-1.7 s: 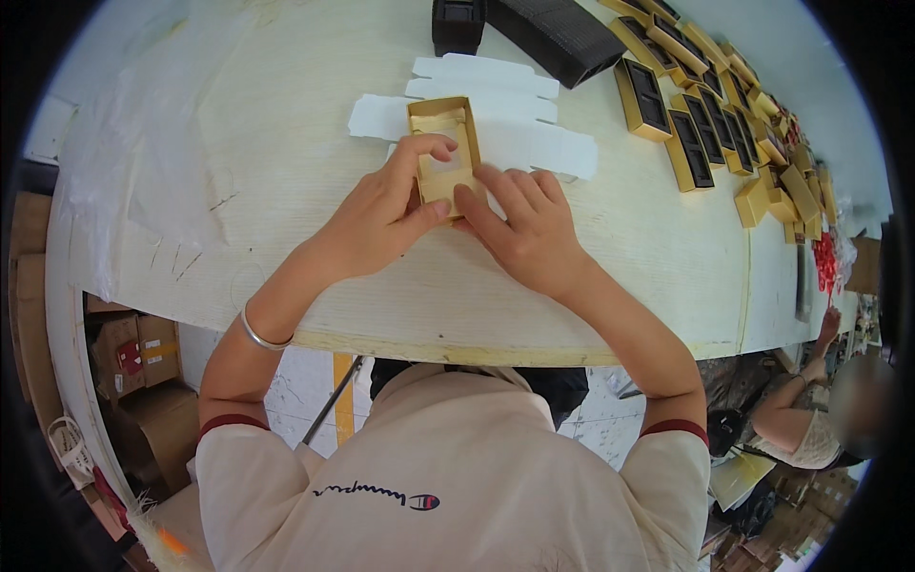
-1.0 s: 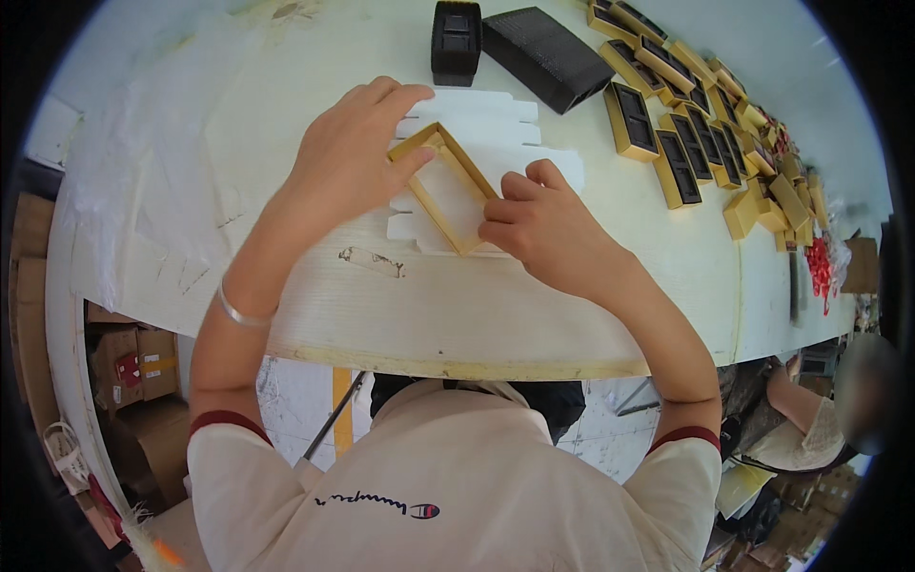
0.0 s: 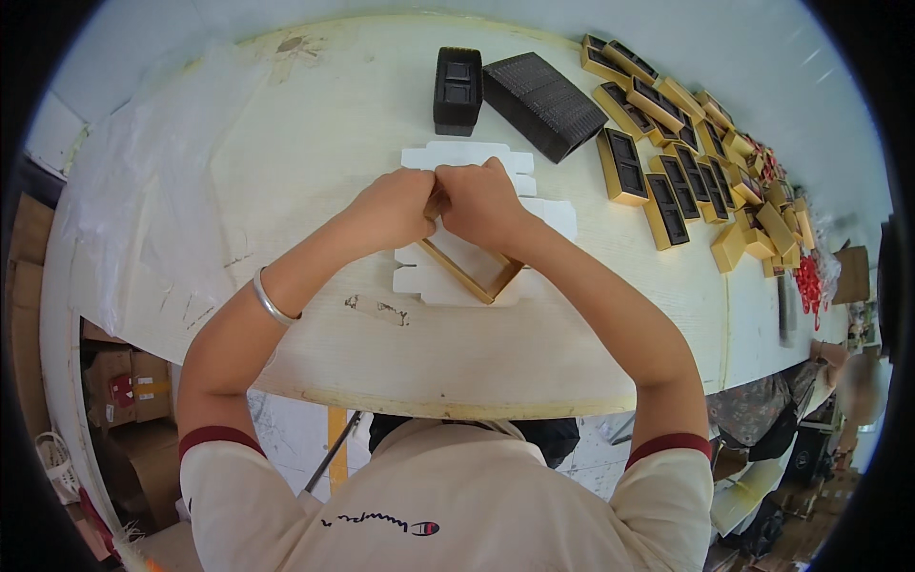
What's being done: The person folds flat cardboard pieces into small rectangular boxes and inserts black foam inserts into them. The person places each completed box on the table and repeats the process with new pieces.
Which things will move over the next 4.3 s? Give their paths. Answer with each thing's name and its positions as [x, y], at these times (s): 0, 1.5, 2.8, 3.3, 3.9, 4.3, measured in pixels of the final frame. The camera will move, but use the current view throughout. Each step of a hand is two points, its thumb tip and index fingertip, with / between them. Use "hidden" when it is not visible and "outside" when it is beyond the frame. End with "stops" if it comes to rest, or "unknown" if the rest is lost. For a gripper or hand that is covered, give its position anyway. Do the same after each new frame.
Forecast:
gold cardboard box: [469, 250] [485, 266] [477, 264] [478, 259] [655, 249] [655, 249]
black tray insert: [457, 77] [496, 243] [483, 255] [481, 253] [661, 245] [661, 245]
gold and white foldable cardboard box: [479, 214] [479, 214] [479, 214] [479, 214] [464, 227] [469, 248]
left hand: [423, 224]/[426, 203] [442, 276]/[460, 201] [490, 294]/[498, 223] [490, 281]/[486, 208] [442, 335]/[458, 252] [445, 343]/[454, 288]
right hand: [445, 211]/[438, 203] [562, 235]/[560, 256] [538, 272]/[515, 253] [479, 326]/[496, 248] [606, 292]/[621, 253] [523, 326]/[523, 300]

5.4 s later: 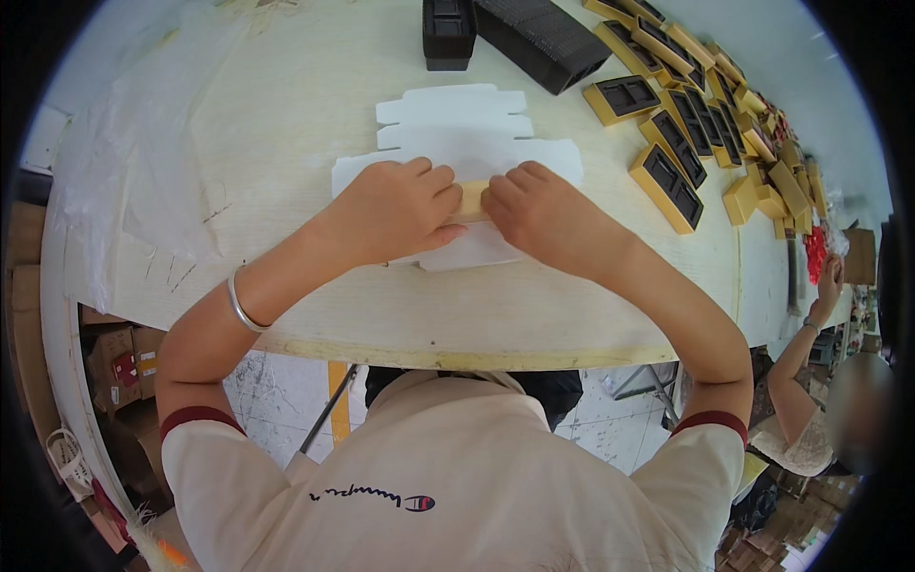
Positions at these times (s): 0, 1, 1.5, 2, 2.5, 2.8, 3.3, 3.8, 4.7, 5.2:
gold and white foldable cardboard box: [460, 169] [463, 185] [478, 175] [456, 172] [457, 168] [466, 183] [463, 198] [466, 180] [456, 170] [455, 169]
left hand: [447, 220]/[436, 208] [433, 165]/[431, 150] [474, 221]/[472, 172] [429, 233]/[441, 212] [419, 127]/[420, 102] [415, 156]/[413, 145] [425, 260]/[449, 235] [442, 240]/[447, 224] [460, 233]/[447, 228] [464, 237]/[461, 217]
right hand: [517, 223]/[509, 210] [509, 301]/[501, 245] [508, 205]/[509, 204] [488, 220]/[492, 203] [500, 198]/[490, 189] [462, 235]/[450, 216] [505, 250]/[503, 230] [470, 238]/[465, 231] [492, 215]/[499, 212] [503, 239]/[497, 215]

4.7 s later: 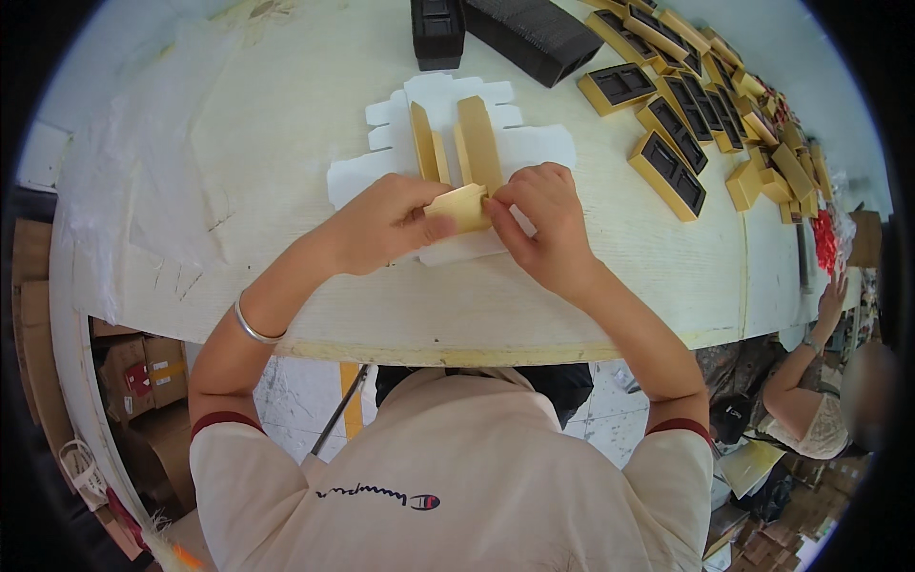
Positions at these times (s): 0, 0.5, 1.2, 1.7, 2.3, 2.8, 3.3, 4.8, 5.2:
gold and white foldable cardboard box: [453, 167] [453, 166] [456, 155] [458, 159] [452, 174] [452, 186] [436, 181] [425, 178] [446, 199]
left hand: [459, 229]/[446, 225] [463, 233]/[460, 213] [462, 200]/[456, 189] [453, 227]/[447, 217] [446, 243]/[462, 209] [438, 250]/[431, 232] [442, 248]/[443, 235] [432, 253]/[437, 217] [421, 238]/[430, 166]
right hand: [491, 210]/[496, 206] [504, 233]/[495, 209] [486, 206]/[492, 188] [484, 231]/[476, 223] [486, 253]/[491, 241] [494, 249]/[501, 231] [523, 270]/[489, 215] [491, 236]/[478, 236] [510, 85]/[488, 59]

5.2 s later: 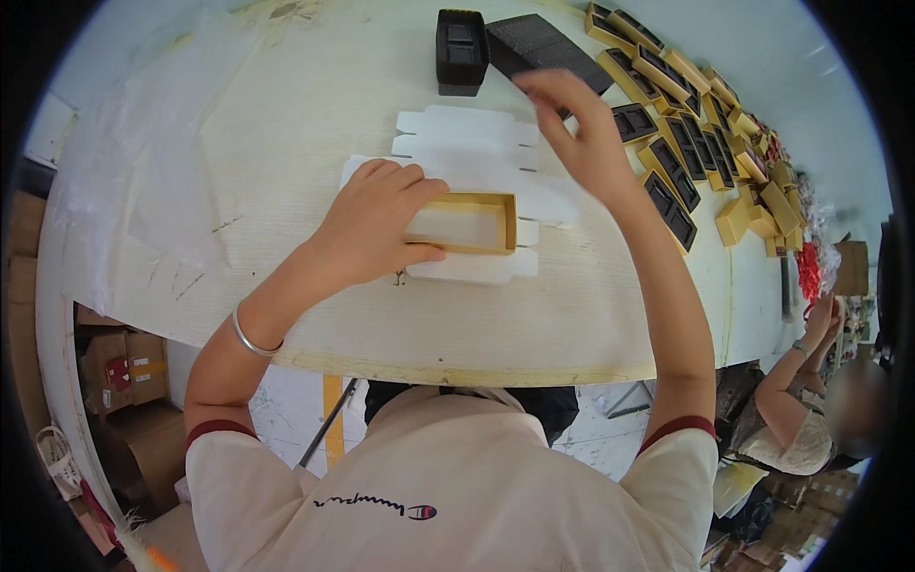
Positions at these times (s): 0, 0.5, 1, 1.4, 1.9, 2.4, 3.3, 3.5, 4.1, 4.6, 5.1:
gold and white foldable cardboard box: [457, 223] [458, 219] [462, 224] [482, 237] [476, 242] [472, 240] [463, 237] [468, 239] [629, 181] [596, 174] [596, 174]
black tray insert: [460, 39] [463, 37] [540, 210] [486, 224] [481, 233] [476, 232] [467, 229] [472, 233] [635, 177] [601, 171] [601, 171]
gold and white foldable cardboard box: [465, 179] [465, 179] [465, 179] [465, 179] [465, 179] [465, 179] [465, 179] [465, 179] [465, 179] [472, 196] [468, 186]
left hand: [430, 259]/[444, 190] [410, 273]/[423, 182] [427, 266]/[439, 185] [446, 263]/[464, 183] [452, 271]/[480, 185] [454, 271]/[483, 188] [465, 277]/[483, 186] [455, 284]/[465, 170] [443, 296]/[454, 217] [426, 254]/[425, 236] [436, 239]/[440, 219]
right hand: [530, 120]/[512, 92] [470, 55]/[486, 53] [617, 206]/[606, 231] [559, 217]/[547, 232] [524, 270]/[520, 237] [526, 256]/[534, 242] [483, 311]/[493, 225] [509, 288]/[513, 231] [648, 227]/[663, 197] [516, 263]/[516, 238] [508, 246]/[503, 229]

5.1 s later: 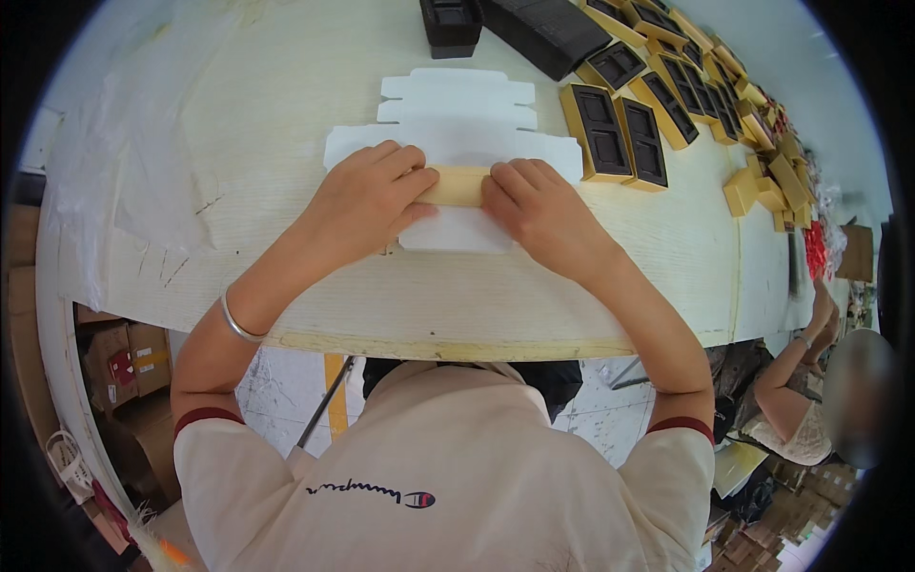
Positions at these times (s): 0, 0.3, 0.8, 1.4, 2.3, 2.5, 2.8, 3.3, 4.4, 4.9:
gold and white foldable cardboard box: [456, 147] [451, 142] [440, 96] [465, 181] [458, 163] [462, 161] [462, 178] [450, 194] [437, 176] [435, 163]
left hand: [424, 205]/[428, 184] [425, 164]/[419, 161] [449, 177]/[439, 143] [459, 170]/[449, 126] [435, 201]/[432, 189] [436, 174]/[434, 154] [417, 155]/[419, 136] [410, 230]/[439, 202] [454, 231]/[442, 228] [445, 218]/[440, 190]
right hand: [502, 211]/[497, 193] [492, 177]/[496, 172] [480, 188]/[484, 173] [515, 230]/[516, 221] [496, 202]/[501, 198] [495, 191]/[499, 188] [471, 220]/[463, 205] [495, 243]/[478, 216] [481, 259]/[466, 232] [464, 226]/[460, 209]

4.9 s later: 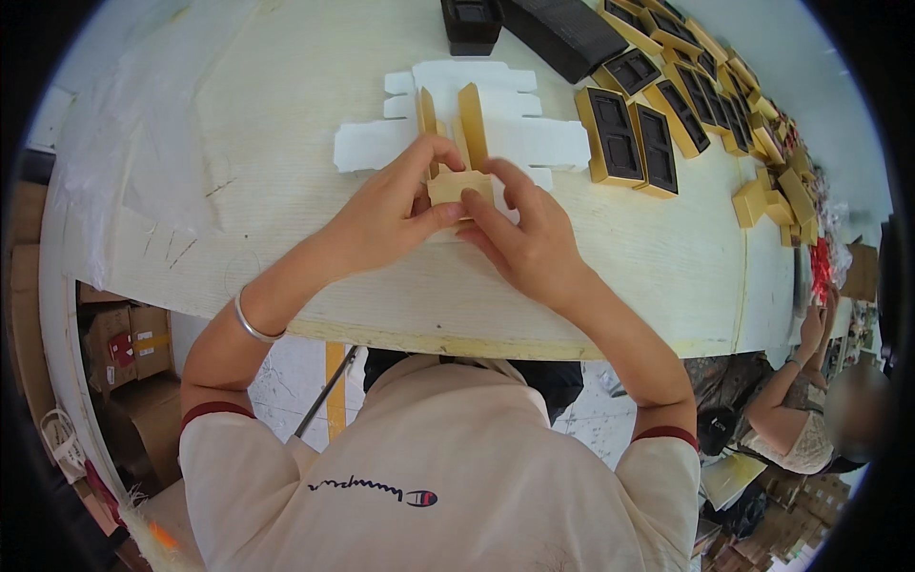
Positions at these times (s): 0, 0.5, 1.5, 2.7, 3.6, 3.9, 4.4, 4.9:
gold and white foldable cardboard box: [453, 154] [470, 178] [461, 180] [449, 167] [451, 188] [468, 174] [472, 174] [460, 185]
black tray insert: [472, 11] [472, 11] [472, 11] [472, 11] [472, 11] [472, 11] outside [533, 197]
left hand: [458, 212]/[455, 185] [431, 233]/[436, 214] [445, 252]/[438, 224] [446, 218]/[450, 179] [434, 133]/[444, 135] [431, 139]/[437, 123] [417, 206]/[439, 136] [418, 217]/[440, 145]
right hand: [477, 221]/[474, 204] [494, 216]/[486, 195] [509, 244]/[501, 227] [469, 229]/[473, 210] [502, 247]/[496, 245] [495, 108]/[486, 75] [485, 17]/[501, 11] [610, 199]/[589, 205]

